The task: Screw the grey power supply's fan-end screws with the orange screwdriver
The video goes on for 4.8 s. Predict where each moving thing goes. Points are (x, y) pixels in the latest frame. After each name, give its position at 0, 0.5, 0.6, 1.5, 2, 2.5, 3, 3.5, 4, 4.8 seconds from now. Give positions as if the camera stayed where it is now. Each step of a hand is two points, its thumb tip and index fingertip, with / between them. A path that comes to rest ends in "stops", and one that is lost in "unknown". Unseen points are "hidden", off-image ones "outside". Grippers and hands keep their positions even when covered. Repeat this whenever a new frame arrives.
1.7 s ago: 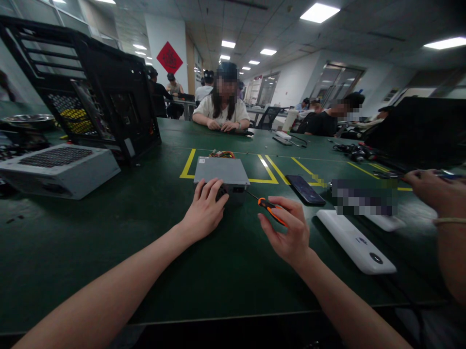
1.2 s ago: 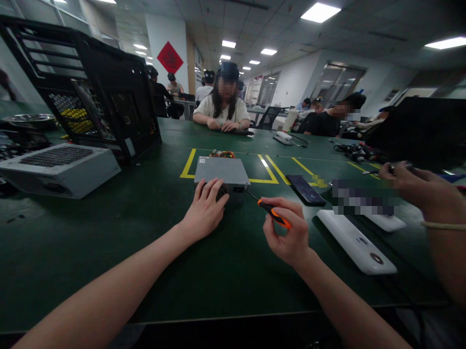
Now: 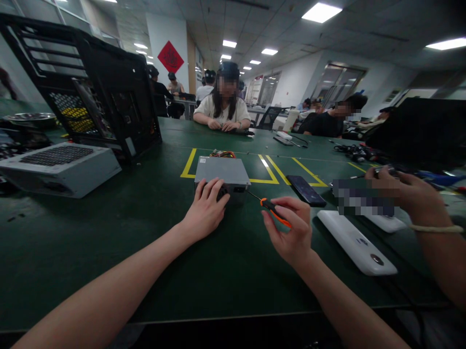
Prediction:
orange and black screwdriver: (269, 207) (270, 208) (270, 208) (270, 207) (255, 211) (252, 212) (249, 212) (246, 215) (254, 212) (252, 219)
right hand: (269, 214)/(272, 208) (268, 215)/(274, 207) (269, 214)/(271, 208) (269, 216)/(278, 206) (257, 219)/(254, 215) (255, 221)/(251, 218) (251, 227)/(243, 225) (251, 231)/(244, 230) (254, 226)/(259, 219) (253, 232)/(250, 234)

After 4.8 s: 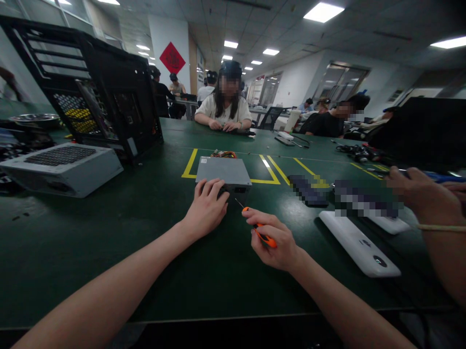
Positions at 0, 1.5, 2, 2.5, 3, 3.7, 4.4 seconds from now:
orange and black screwdriver: (253, 219) (255, 213) (243, 211) (241, 223) (246, 223) (246, 225) (251, 213)
right hand: (254, 232)/(251, 234) (255, 226)/(259, 217) (243, 233)/(239, 238) (243, 244)/(238, 237) (241, 244)/(242, 239) (241, 242)/(240, 235) (253, 227)/(255, 218)

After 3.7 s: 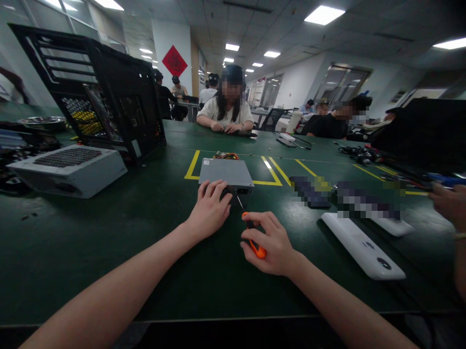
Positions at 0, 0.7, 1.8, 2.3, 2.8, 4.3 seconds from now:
orange and black screwdriver: (249, 226) (254, 215) (257, 212) stops
right hand: (245, 243)/(243, 237) (256, 229)/(259, 219) (258, 226)/(256, 221) (260, 223)/(258, 218) (262, 221)/(259, 215) (260, 222)/(262, 215)

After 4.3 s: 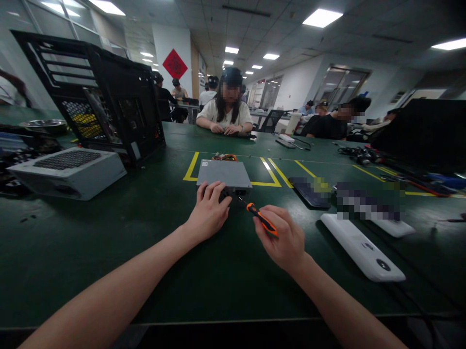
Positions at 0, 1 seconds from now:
right hand: (256, 223)/(258, 216) (255, 229)/(251, 230)

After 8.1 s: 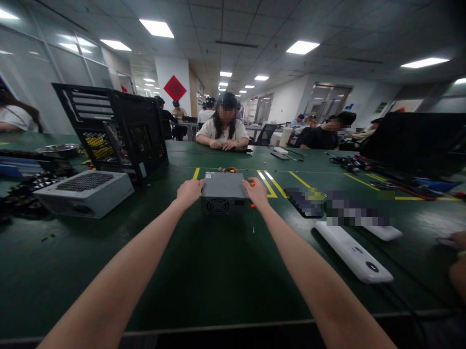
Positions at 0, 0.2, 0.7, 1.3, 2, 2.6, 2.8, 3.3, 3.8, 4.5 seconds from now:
orange and black screwdriver: (253, 204) (262, 207) (268, 212) (266, 214) (261, 213) (278, 213) (280, 212) (279, 216) (274, 216) (256, 217)
left hand: (203, 179)/(199, 189) (199, 185)/(198, 199) (234, 217)/(232, 218) (216, 216)/(222, 213) (230, 227)/(232, 222) (239, 233)/(239, 231) (245, 238)/(245, 237) (247, 240)/(246, 240) (246, 241)/(245, 242) (222, 207)/(224, 205)
right hand: (246, 180)/(249, 178) (261, 185)/(263, 184) (269, 192)/(270, 189) (261, 200)/(263, 195) (269, 191)/(257, 207) (306, 184)/(289, 205) (315, 183)/(294, 207) (322, 186)/(292, 211) (309, 188)/(282, 213) (268, 214)/(262, 214)

